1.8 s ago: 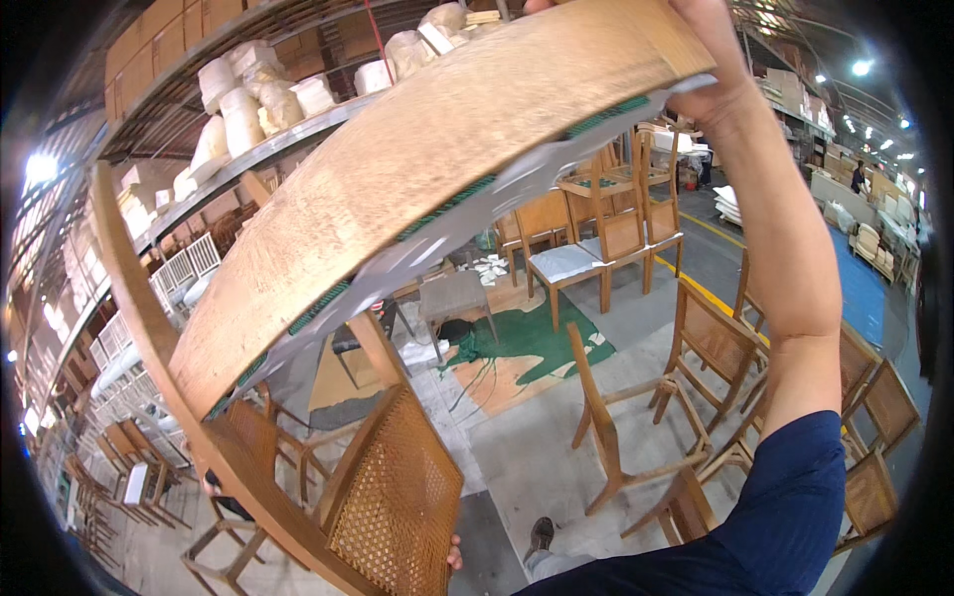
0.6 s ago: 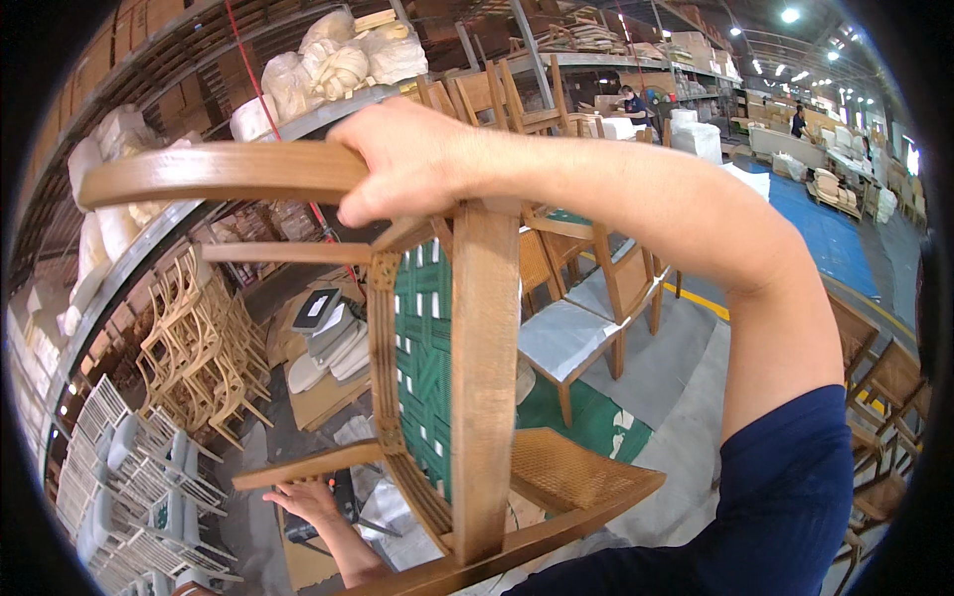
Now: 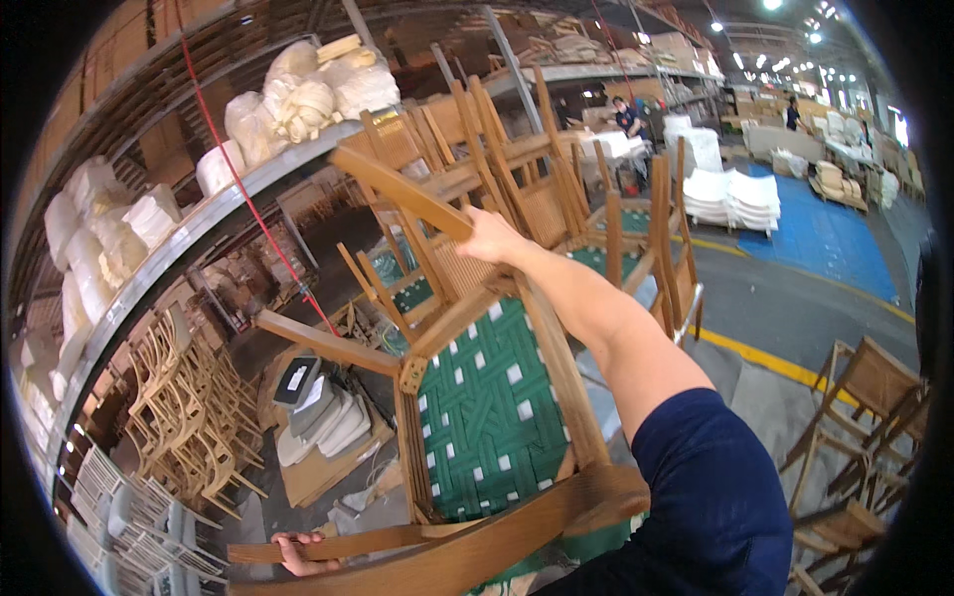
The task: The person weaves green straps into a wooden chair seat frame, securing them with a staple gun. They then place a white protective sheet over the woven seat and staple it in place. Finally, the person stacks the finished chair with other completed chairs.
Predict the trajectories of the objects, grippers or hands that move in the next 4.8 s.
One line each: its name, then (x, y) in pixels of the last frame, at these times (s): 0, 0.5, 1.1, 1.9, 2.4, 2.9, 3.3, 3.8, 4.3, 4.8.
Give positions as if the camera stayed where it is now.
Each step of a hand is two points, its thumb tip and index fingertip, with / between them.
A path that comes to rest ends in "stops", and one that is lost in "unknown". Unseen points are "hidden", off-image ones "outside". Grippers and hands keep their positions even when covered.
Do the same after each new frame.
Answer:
wooden chair with green woven seat: (489, 410) (458, 373) (479, 352) (509, 324) (515, 335) (520, 336) (522, 334) (521, 332) (520, 340) (525, 331)
left hand: (273, 541)/(282, 529) (299, 408)/(288, 416) (367, 348)/(348, 361) (442, 322)/(436, 334) (457, 357)/(453, 366) (455, 352)/(446, 357) (457, 343)/(445, 347) (470, 347)/(452, 350) (500, 375)/(468, 364) (600, 334)/(566, 308)
right hand: (454, 251)/(461, 214) (541, 247)/(486, 273) (556, 280)/(563, 270) (573, 259)/(574, 251) (580, 280)/(585, 270) (582, 279)/(586, 269) (579, 262)/(580, 254) (583, 263)/(586, 256) (588, 274)/(596, 269) (591, 297)/(595, 272)

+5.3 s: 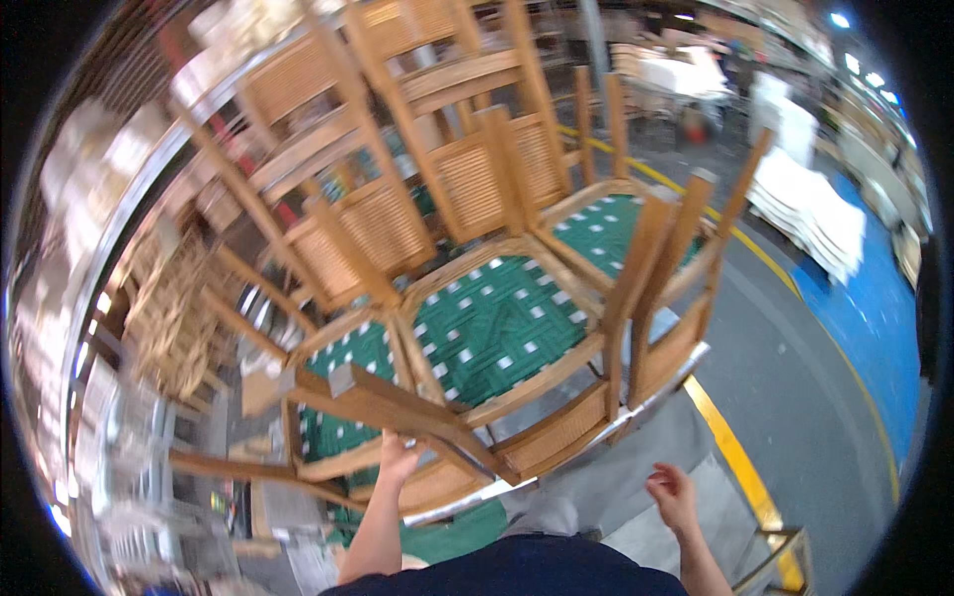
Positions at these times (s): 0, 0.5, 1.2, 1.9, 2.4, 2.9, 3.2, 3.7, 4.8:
wooden chair with green woven seat: (608, 232) (608, 232) (637, 234) (598, 254) (608, 252) (619, 249) (621, 252) (613, 235) (613, 235)
left hand: (427, 437)/(404, 410) (397, 423)/(377, 414) (600, 367)/(577, 366) (618, 314)/(600, 311) (622, 317)/(604, 312) (622, 318)/(601, 316) (623, 323)/(603, 321) (639, 345)/(617, 341) (432, 424)/(411, 422)
right hand: (646, 483)/(651, 467) (731, 371)/(729, 366) (742, 193)/(730, 169) (729, 198)/(724, 181) (733, 201)/(727, 183) (735, 203)/(731, 186) (727, 211)/(727, 194) (762, 213)/(757, 199) (609, 284)/(622, 278)

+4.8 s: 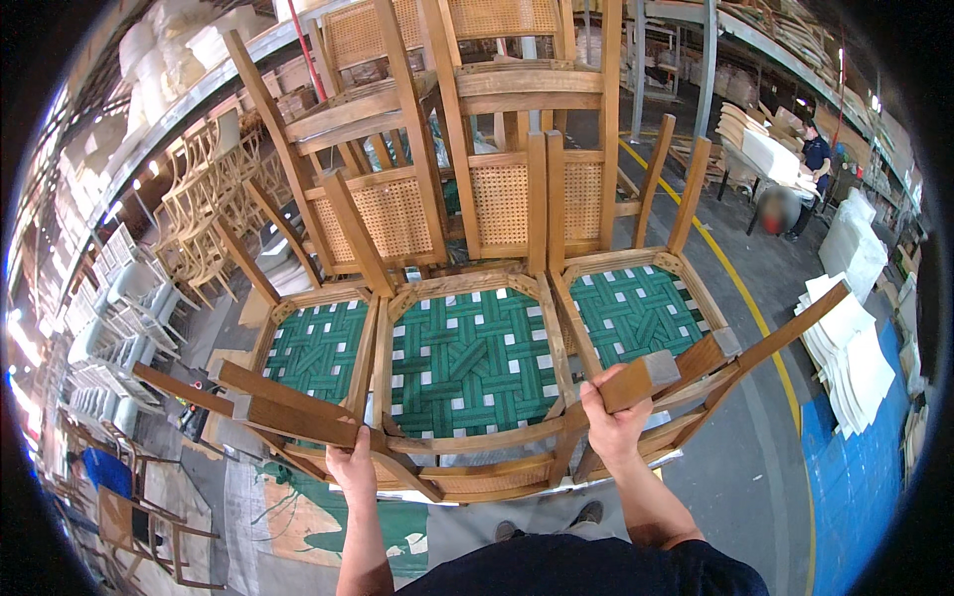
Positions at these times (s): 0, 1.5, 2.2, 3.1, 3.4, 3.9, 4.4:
wooden chair with green woven seat: (315, 352) (315, 352) (314, 366) (281, 367) (284, 365) (286, 365) (300, 371)
wooden chair with green woven seat: (471, 362) (461, 372) (434, 344) stops
left hand: (364, 429)/(348, 418) (370, 434)/(358, 428) (208, 389)/(193, 379) (200, 391)/(198, 390) (207, 392)/(206, 391) (218, 398)/(213, 397) (237, 396)/(234, 396)
right hand: (582, 388)/(598, 389) (602, 401)/(624, 365) (279, 422)/(299, 370) (273, 370)/(279, 370) (285, 372)/(290, 375) (304, 383)/(310, 380) (348, 449)/(377, 418)

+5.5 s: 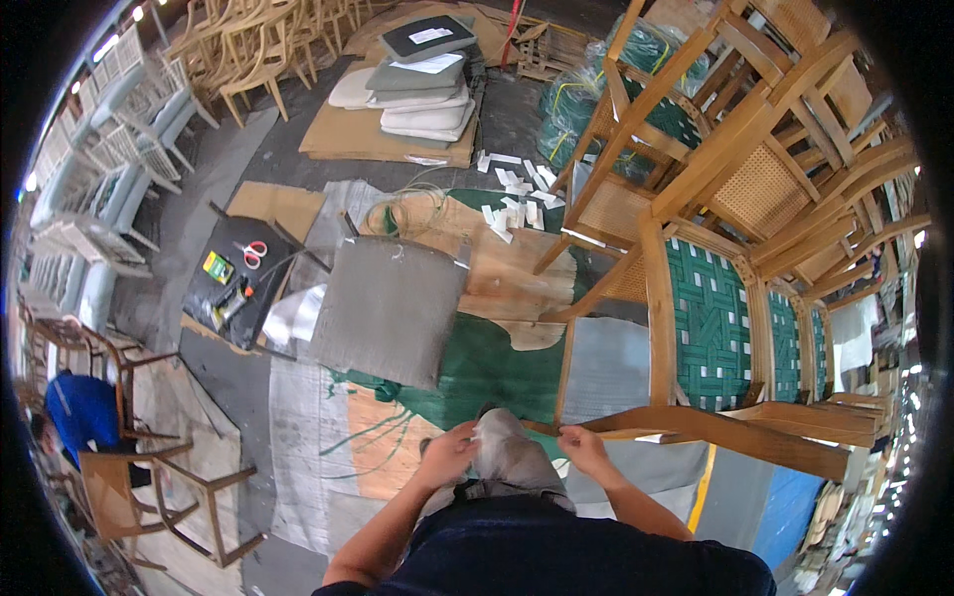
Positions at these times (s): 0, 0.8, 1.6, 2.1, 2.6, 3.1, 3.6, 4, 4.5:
wooden chair with green woven seat: (707, 325) (707, 325) (707, 325) (707, 325) (707, 325) (711, 325) (720, 358) (716, 357) (711, 356)
small white foam pad: hidden hidden (491, 241) (493, 223) (529, 244) (560, 233) (621, 242) (650, 239) (661, 245)
small white foam pad: hidden hidden (498, 238) (503, 221) (548, 243) (734, 174) (779, 180) (777, 180) (770, 183)
left hand: (478, 443)/(477, 421) (429, 256)/(421, 252) (430, 268)/(421, 267) (450, 225)/(451, 222) (518, 253)/(527, 240) (550, 244)/(548, 236) (609, 250)/(613, 242) (638, 244)/(646, 232) (649, 246)/(660, 242)
right hand: (554, 440)/(560, 427) (506, 236)/(509, 243) (491, 234)/(494, 239) (500, 216)/(504, 219) (549, 244)/(560, 242) (737, 170)/(744, 167) (781, 170)/(792, 173) (780, 171)/(790, 171) (775, 172)/(785, 170)

